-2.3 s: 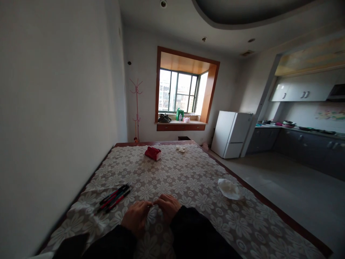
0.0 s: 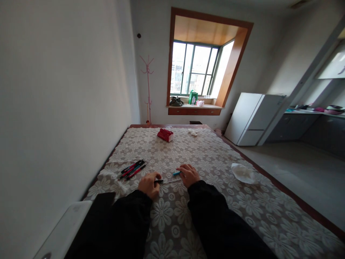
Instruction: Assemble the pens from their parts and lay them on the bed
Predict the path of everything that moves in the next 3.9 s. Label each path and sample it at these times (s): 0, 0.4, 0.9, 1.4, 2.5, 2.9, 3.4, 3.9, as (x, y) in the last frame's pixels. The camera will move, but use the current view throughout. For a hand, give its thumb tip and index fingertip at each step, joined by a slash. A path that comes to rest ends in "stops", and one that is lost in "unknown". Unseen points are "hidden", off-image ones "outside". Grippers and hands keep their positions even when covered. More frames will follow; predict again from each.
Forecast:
right hand: (182, 174)/(175, 171) (179, 176)/(176, 175) (179, 180)/(175, 179) (186, 173)/(181, 172) (177, 181)/(176, 180) stops

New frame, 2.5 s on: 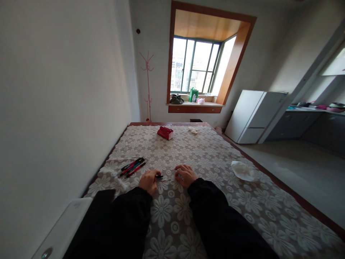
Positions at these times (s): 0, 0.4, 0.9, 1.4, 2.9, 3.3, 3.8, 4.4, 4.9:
right hand: (177, 178)/(175, 177) (176, 178)/(175, 177) (176, 178)/(175, 178) (176, 179)/(175, 178) (183, 171)/(180, 170) (177, 173)/(174, 173) (179, 174)/(176, 171) (177, 178)/(177, 178) (181, 178)/(178, 177)

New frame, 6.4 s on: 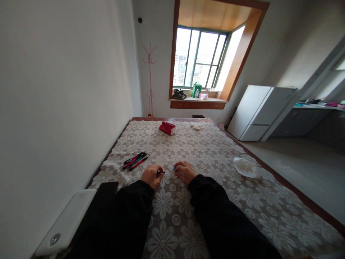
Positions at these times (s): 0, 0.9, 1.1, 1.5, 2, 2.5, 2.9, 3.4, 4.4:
blue pen barrel: (176, 169) (178, 168) (177, 167) (176, 168) (180, 168) (184, 168) (179, 170) (175, 169) (178, 171)
left hand: (161, 174)/(163, 173) (159, 169)/(163, 167) (159, 170)/(164, 168) (162, 173)/(166, 170) (164, 176)/(168, 175) (166, 178)/(168, 175) (167, 175)/(170, 177) (162, 176)/(170, 171) (164, 176)/(172, 172)
right hand: (176, 174)/(175, 173) (180, 167)/(179, 168) (180, 167)/(179, 168) (177, 169)/(177, 169) (173, 173)/(173, 175) (173, 174)/(171, 173) (173, 171)/(173, 169) (176, 174)/(176, 174) (175, 172)/(175, 172)

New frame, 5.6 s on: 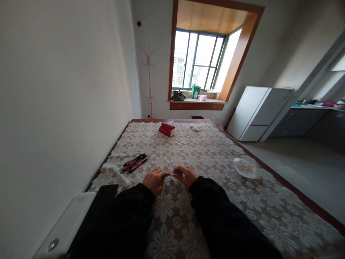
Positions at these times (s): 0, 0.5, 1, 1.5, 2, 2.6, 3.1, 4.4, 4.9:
blue pen barrel: (180, 173) (180, 172) (180, 169) (180, 170) (180, 170) (180, 170) (176, 172) (172, 174) (172, 175)
right hand: (174, 176)/(174, 173) (176, 178)/(172, 169) (183, 170)/(180, 168) (183, 171)/(180, 169) (183, 172)/(179, 169) (182, 172)/(179, 170) (178, 174)/(175, 173) (174, 177)/(173, 173) (175, 172)/(176, 175)

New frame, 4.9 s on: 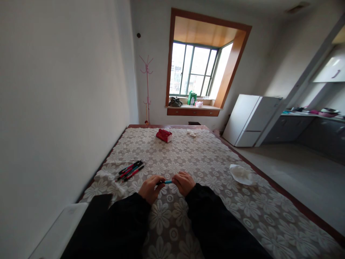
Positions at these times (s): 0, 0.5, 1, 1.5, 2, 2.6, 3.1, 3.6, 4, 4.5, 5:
blue pen barrel: (169, 182) (169, 182) (168, 181) (169, 179) (170, 177) (169, 175) (170, 177) (170, 175) (171, 177) (172, 177) (173, 174)
black pen grip section: (161, 183) (161, 182) (161, 181) (161, 180) (162, 179) (159, 176) (161, 177) stops
left hand: (163, 183)/(165, 181) (162, 182)/(165, 181) (162, 182)/(165, 181) (163, 181)/(165, 179) (161, 178)/(163, 180) (155, 174)/(156, 180) (157, 175)/(155, 183) (158, 176)/(157, 177) (159, 177)/(157, 183) (160, 178)/(160, 178) (161, 178)/(159, 180)
right hand: (172, 180)/(173, 182) (170, 184)/(171, 180) (171, 181)/(173, 181) (171, 179)/(172, 179) (173, 176)/(174, 176) (176, 175)/(175, 175) (179, 174)/(179, 178) (178, 173)/(178, 178) (179, 174)/(180, 180) (178, 171)/(182, 181) (185, 170)/(177, 171)

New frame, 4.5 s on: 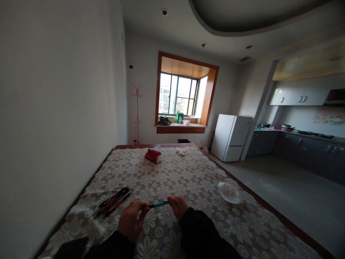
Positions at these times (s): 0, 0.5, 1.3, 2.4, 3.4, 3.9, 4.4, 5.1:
blue pen barrel: (160, 204) (161, 201) (174, 188) (182, 190) stops
black pen grip section: (151, 206) (151, 205) (167, 187) hidden (175, 190) stops
red pen with black grip: (117, 204) (117, 204) (117, 204) (142, 204) (159, 205) (157, 207) (156, 209) (156, 210)
left hand: (148, 207)/(147, 207) (148, 208)/(147, 210) (136, 207)/(135, 196) (142, 200)/(136, 188) (148, 207)/(147, 213) (147, 207)/(147, 216) (145, 204)/(140, 223) (146, 206)/(146, 219)
right hand: (168, 197)/(172, 208) (174, 194)/(166, 197) (180, 188)/(181, 187) (174, 193)/(172, 193) (167, 202)/(166, 207) (164, 206)/(167, 209) (163, 208)/(167, 211) (163, 208)/(163, 210)

